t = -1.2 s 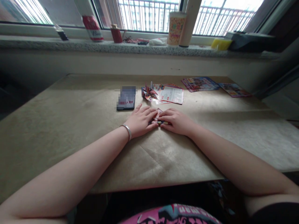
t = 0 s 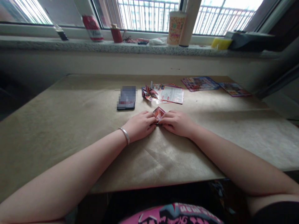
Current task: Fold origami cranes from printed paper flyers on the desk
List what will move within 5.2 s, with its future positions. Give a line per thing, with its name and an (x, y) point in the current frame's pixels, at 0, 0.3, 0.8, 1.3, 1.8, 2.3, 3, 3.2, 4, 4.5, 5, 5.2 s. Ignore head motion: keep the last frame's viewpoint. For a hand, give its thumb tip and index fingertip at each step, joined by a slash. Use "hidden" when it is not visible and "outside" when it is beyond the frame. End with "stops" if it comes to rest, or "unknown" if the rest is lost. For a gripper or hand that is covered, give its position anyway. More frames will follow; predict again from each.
left hand: (156, 125)/(157, 124) (157, 125)/(158, 124) (153, 124)/(160, 124) (151, 122)/(160, 121) (151, 123)/(159, 123) (153, 126)/(158, 124) (155, 128)/(158, 122) (156, 129)/(158, 122) (156, 129)/(158, 122) (156, 129)/(158, 122) (157, 129)/(162, 119) (157, 128)/(161, 120)
right hand: (163, 125)/(159, 125) (162, 126)/(159, 126) (162, 126)/(158, 126) (163, 122)/(159, 121) (166, 122)/(161, 124) (170, 122)/(166, 125) (175, 118)/(171, 122) (177, 118)/(172, 121) (187, 117)/(182, 120) (171, 118)/(163, 118) (165, 122)/(162, 121) (166, 122)/(162, 122)

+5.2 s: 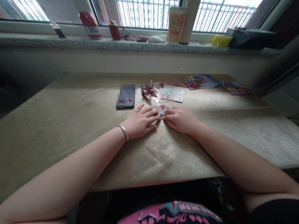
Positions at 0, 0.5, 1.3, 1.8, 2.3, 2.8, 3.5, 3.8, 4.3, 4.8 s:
square printed flyer paper: (162, 112) (158, 112) (158, 113) (158, 114) (158, 113) (159, 111) (160, 113) (158, 112) (156, 110) (158, 113)
left hand: (157, 127)/(161, 118) (149, 121)/(146, 122) (137, 122)/(133, 125) (154, 123)/(158, 117) (156, 121)/(157, 119) (159, 119)/(158, 118) (156, 116)/(152, 118) (153, 114)/(149, 116) (150, 113)/(147, 115) (156, 117)/(154, 118)
right hand: (165, 120)/(162, 120) (165, 120)/(163, 121) (166, 121)/(164, 121) (164, 121)/(160, 121) (162, 121)/(161, 120) (162, 119)/(162, 118) (169, 116)/(168, 116) (175, 115)/(173, 115) (181, 109)/(180, 110) (162, 117)/(162, 117)

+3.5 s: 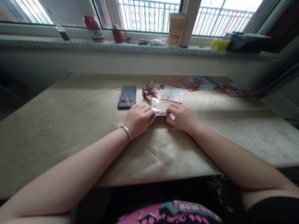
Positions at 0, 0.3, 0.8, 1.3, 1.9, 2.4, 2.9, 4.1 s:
square printed flyer paper: (160, 113) (158, 112) (156, 110) (158, 113) (161, 112) (165, 110) (165, 111) (159, 121)
left hand: (156, 115)/(152, 117) (153, 114)/(149, 116) (150, 113)/(148, 114) (156, 117)/(155, 118) (154, 115)/(152, 117) (148, 112)/(147, 114) (145, 111)/(145, 111) (155, 124)/(155, 112)
right hand: (169, 116)/(167, 116) (174, 115)/(173, 115) (180, 110)/(179, 110) (161, 117)/(162, 117) (172, 114)/(171, 116) (178, 113)/(176, 114) (176, 115)/(174, 117) (168, 115)/(167, 113)

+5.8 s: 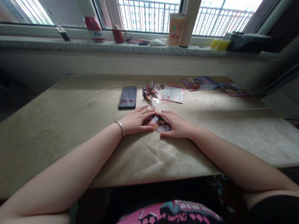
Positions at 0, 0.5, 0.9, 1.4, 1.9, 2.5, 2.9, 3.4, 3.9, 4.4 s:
square printed flyer paper: (158, 123) (156, 120) (156, 120) (156, 120) (156, 120) (157, 119) (161, 117) (160, 114) (162, 115) (163, 115)
left hand: (154, 129)/(157, 113) (156, 125)/(154, 115) (157, 126)/(154, 115) (158, 121)/(152, 115) (157, 118)/(154, 106) (150, 114)/(148, 109) (155, 126)/(158, 123) (156, 130)/(159, 124) (154, 125)/(157, 123) (153, 126)/(158, 124)
right hand: (161, 136)/(155, 114) (162, 129)/(159, 122) (161, 129)/(160, 124) (161, 126)/(161, 122) (162, 123)/(158, 116) (166, 119)/(161, 114) (168, 119)/(163, 102) (167, 119)/(161, 117) (165, 125)/(163, 124) (169, 119)/(165, 117)

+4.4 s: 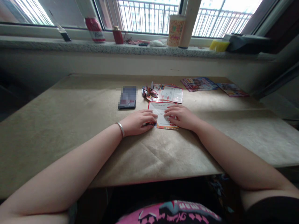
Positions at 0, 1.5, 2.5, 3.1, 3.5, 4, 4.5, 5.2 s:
left hand: (153, 127)/(157, 124) (153, 121)/(156, 119) (152, 120)/(150, 123) (152, 118)/(158, 113) (153, 119)/(158, 113) (156, 124)/(160, 116) (158, 122)/(159, 117) (161, 124)/(162, 113)
right hand: (169, 119)/(164, 117) (168, 125)/(160, 120) (168, 121)/(168, 125) (167, 115)/(167, 113) (165, 120)/(164, 114) stops

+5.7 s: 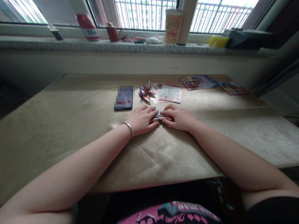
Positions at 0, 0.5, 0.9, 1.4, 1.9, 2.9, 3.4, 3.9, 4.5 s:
square printed flyer paper: (159, 116) (159, 116) (159, 116) (158, 116) (158, 115) (158, 112) (158, 109) (159, 110) (156, 112)
left hand: (159, 123)/(159, 112) (159, 123)/(159, 112) (159, 123)/(159, 111) (155, 118)/(158, 112) (155, 120)/(158, 111) (156, 121)/(155, 121) (155, 118)/(158, 118) (152, 120)/(158, 120) (140, 119)/(143, 121)
right hand: (163, 121)/(160, 114) (163, 121)/(160, 114) (163, 121)/(160, 114) (162, 124)/(158, 117) (162, 125)/(157, 125) (163, 122)/(158, 123) (164, 117)/(159, 119) (167, 118)/(161, 120) (174, 118)/(167, 120)

